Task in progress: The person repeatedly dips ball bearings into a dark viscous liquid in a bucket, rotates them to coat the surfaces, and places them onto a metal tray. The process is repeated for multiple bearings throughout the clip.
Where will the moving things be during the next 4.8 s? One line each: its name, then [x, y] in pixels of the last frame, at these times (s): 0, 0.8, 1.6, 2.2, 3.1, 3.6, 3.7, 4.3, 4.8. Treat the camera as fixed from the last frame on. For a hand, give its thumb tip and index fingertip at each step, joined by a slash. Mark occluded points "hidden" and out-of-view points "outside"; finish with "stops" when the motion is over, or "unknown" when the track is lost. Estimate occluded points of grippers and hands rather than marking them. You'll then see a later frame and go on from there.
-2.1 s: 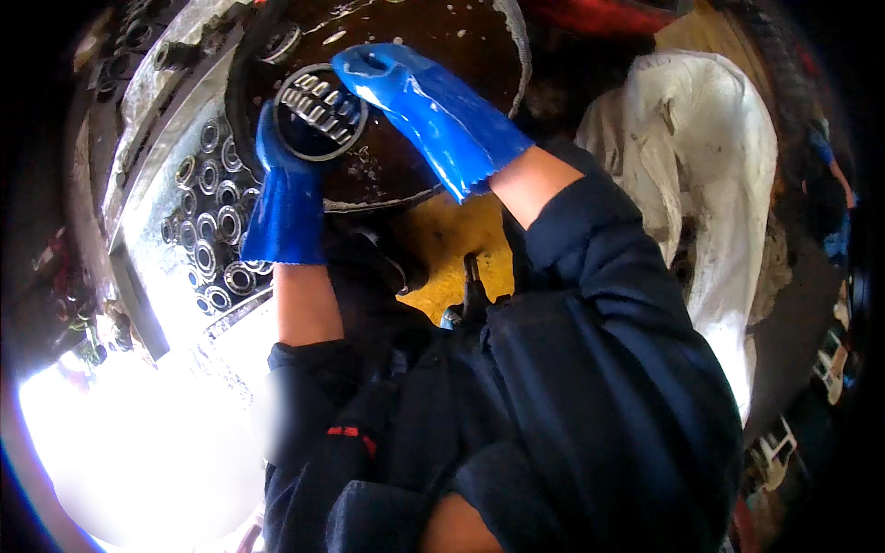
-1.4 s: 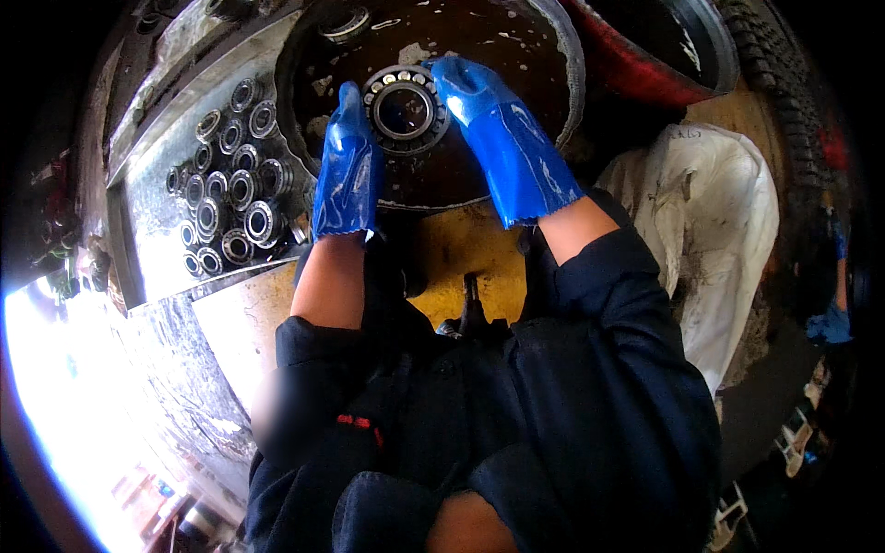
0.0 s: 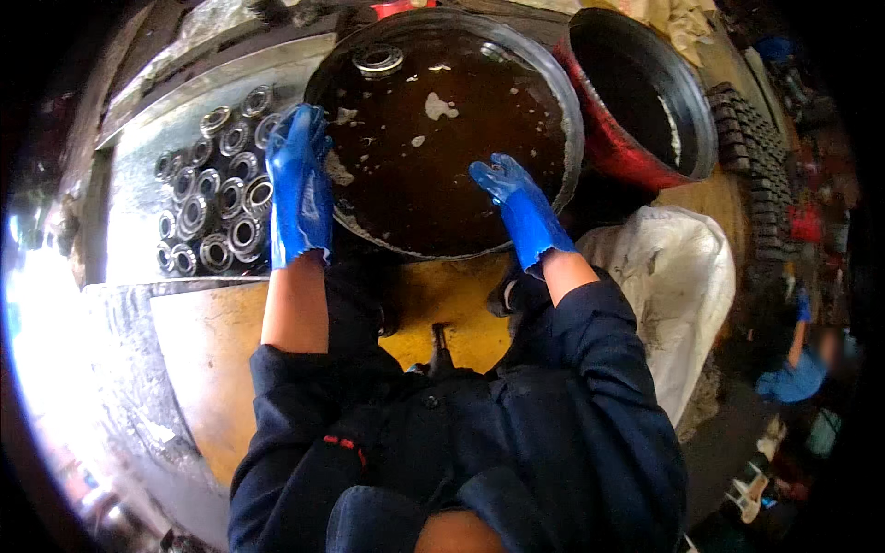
steel roller bearing: [376, 61] [376, 61] [372, 96] [370, 123] [371, 230] [408, 216] [425, 212] [414, 217] [422, 214]
left hand: [290, 135]/[294, 125] [216, 151]/[229, 140] [238, 133]/[258, 125] [233, 137]/[251, 123] [216, 147]/[232, 116] [232, 143]/[246, 127] [244, 124]/[263, 103] [246, 131]/[268, 106] [248, 122]/[267, 103]
right hand: [451, 176]/[471, 164] [398, 160]/[399, 165] [347, 89]/[340, 59] [409, 118]/[412, 119] [431, 224]/[438, 215] [435, 222]/[439, 217] [451, 213]/[456, 206] [469, 222]/[465, 202] [471, 217]/[472, 208]

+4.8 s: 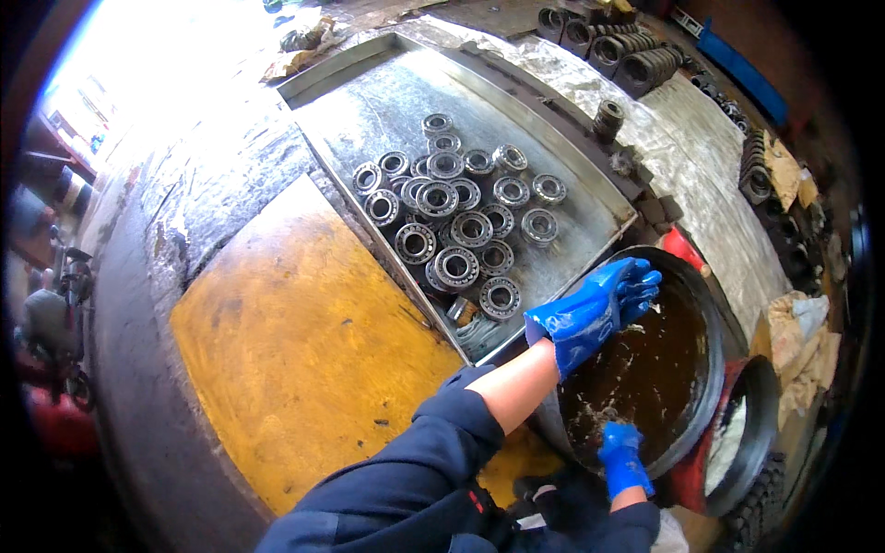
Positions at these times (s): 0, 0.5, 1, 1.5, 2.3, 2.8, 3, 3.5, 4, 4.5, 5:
steel roller bearing: [614, 427] [617, 427] [615, 427] [611, 421] [607, 424] [627, 445] [615, 427] stops
left hand: [629, 260]/[646, 263] [635, 262]/[651, 263] [629, 265]/[643, 265] [607, 257]/[628, 259] [586, 262]/[600, 248] [626, 258]/[642, 255] [617, 251]/[639, 250] [623, 262]/[642, 265] [615, 252]/[634, 251] stops
right hand: [604, 439]/[609, 434] [602, 449]/[608, 437] [599, 448]/[605, 438] [587, 442]/[594, 430] [578, 424]/[581, 423] [605, 436]/[605, 444] [600, 446]/[603, 435] [597, 446]/[606, 440] [597, 446]/[599, 439] [596, 446]/[601, 436] [596, 442]/[601, 432]

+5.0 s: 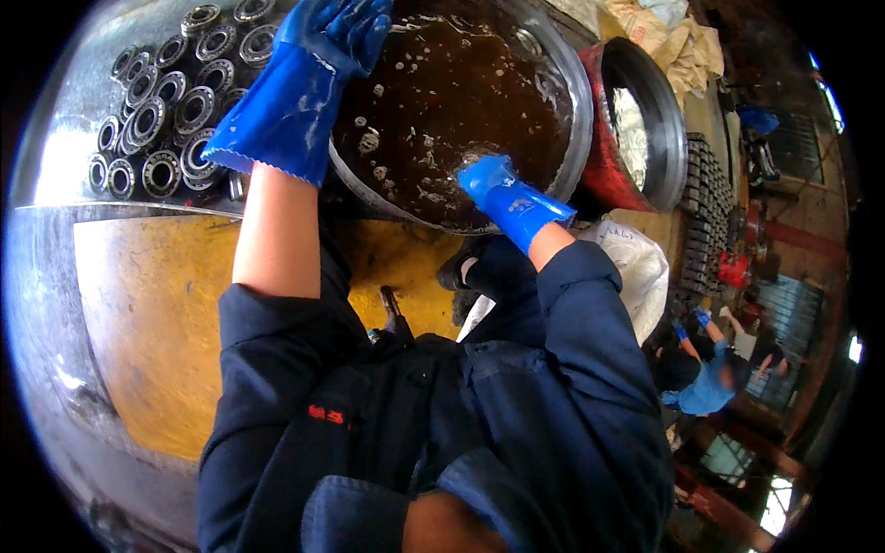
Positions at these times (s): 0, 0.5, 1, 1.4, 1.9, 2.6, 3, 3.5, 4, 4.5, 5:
steel roller bearing: [473, 166] [476, 167] [475, 164] [482, 170] [469, 169] [468, 153] [459, 155] [458, 155] [459, 155] [452, 157] [487, 156]
right hand: [474, 194]/[472, 181] [478, 191]/[479, 181] [480, 188]/[475, 176] [466, 183]/[470, 172] [487, 178]/[492, 171] [470, 187]/[470, 175] [460, 181]/[461, 173] [465, 181]/[460, 170] [456, 176]/[461, 164] [460, 175]/[454, 166] [509, 164]/[508, 160]

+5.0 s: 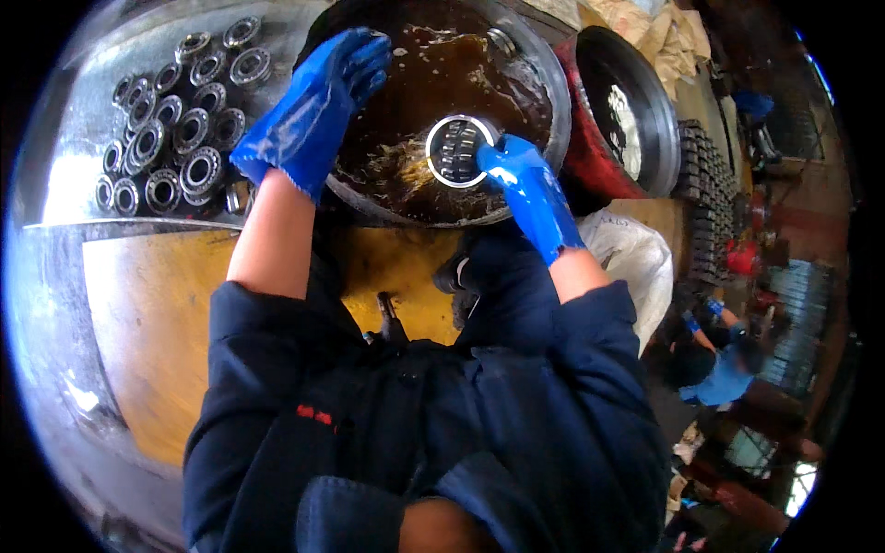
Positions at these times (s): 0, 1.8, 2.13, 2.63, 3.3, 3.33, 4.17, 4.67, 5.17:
steel roller bearing: [460, 151] [517, 128] [523, 141] [471, 131] [447, 146] [447, 148] [441, 140] [449, 143] [485, 141]
left hand: [340, 42]/[365, 30] [417, 86]/[436, 87] [422, 95]/[442, 92] [431, 77]/[454, 108] [424, 96]/[456, 110] [426, 99]/[457, 112] [412, 98]/[435, 105] [433, 136]/[427, 109] [448, 114]/[470, 116]
right hand: [481, 155]/[483, 154] [512, 132]/[479, 122] [507, 156]/[476, 147] [506, 128]/[483, 126] unknown

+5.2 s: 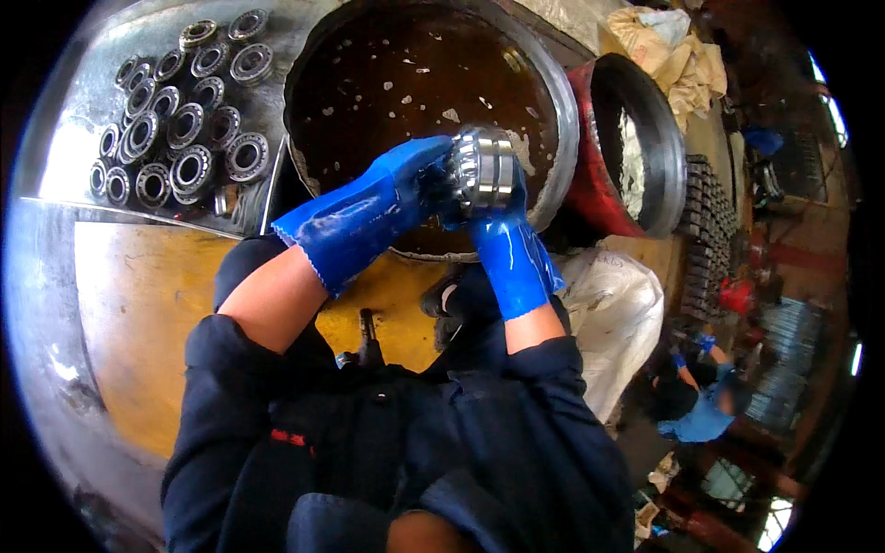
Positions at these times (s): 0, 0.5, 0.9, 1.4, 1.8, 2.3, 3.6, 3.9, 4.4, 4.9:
steel roller bearing: [481, 171] [491, 175] [492, 175] [489, 172] [471, 165] [418, 149] [436, 180] [299, 113] [216, 122] [216, 122]
left hand: [444, 141]/[467, 144] [463, 153]/[474, 142] [475, 144]/[477, 145] [481, 155]/[475, 142] [481, 152]/[484, 145] [440, 146]/[452, 148] [439, 175]/[446, 173] [294, 137]/[308, 114] [306, 91]/[315, 68] [295, 57]/[285, 36]
right hand: [449, 179]/[455, 157] [450, 174]/[458, 152] [455, 173]/[462, 146] [440, 182]/[450, 146] [510, 145]/[484, 133] [515, 151]/[495, 128] [477, 166]/[457, 165] [471, 162]/[461, 156] [466, 165]/[461, 162] [497, 118]/[508, 118]

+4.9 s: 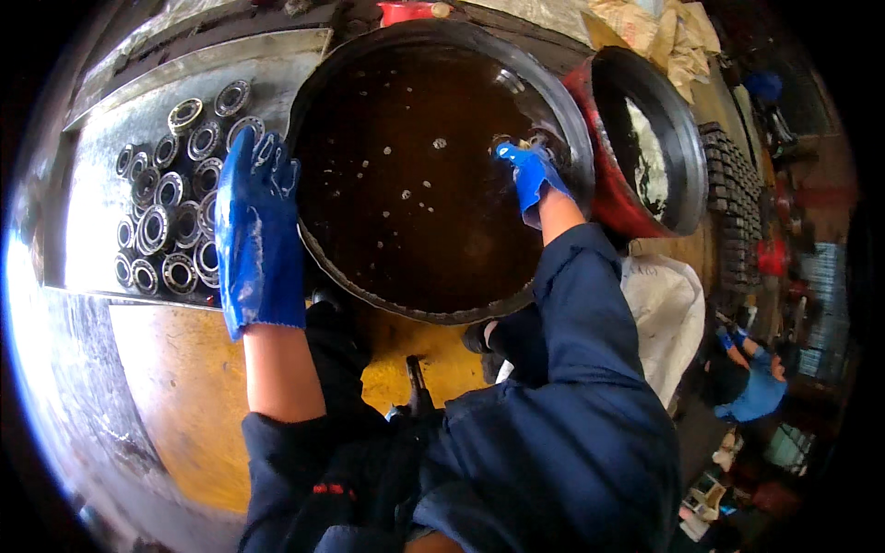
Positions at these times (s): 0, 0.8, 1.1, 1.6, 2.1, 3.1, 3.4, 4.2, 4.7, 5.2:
steel roller bearing: hidden [465, 103] [470, 110] [478, 123] [463, 240] [461, 243] [471, 244] [462, 233] [475, 233] [478, 235]
left hand: [276, 157]/[261, 130] [263, 157]/[271, 131] [262, 167]/[276, 140] [278, 142]/[302, 120] [272, 136]/[286, 106] [259, 147]/[286, 104] [282, 130]/[309, 103] [276, 145]/[304, 107] [301, 127]/[330, 102] [302, 130]/[330, 106]
right hand: [505, 147]/[517, 142] [475, 130]/[482, 102] [473, 114]/[472, 105] [468, 143]/[483, 133] [439, 236]/[450, 224] [448, 256]/[462, 246] [458, 262]/[473, 237] [446, 253]/[460, 232] [454, 245]/[459, 240] [475, 256]/[472, 237]

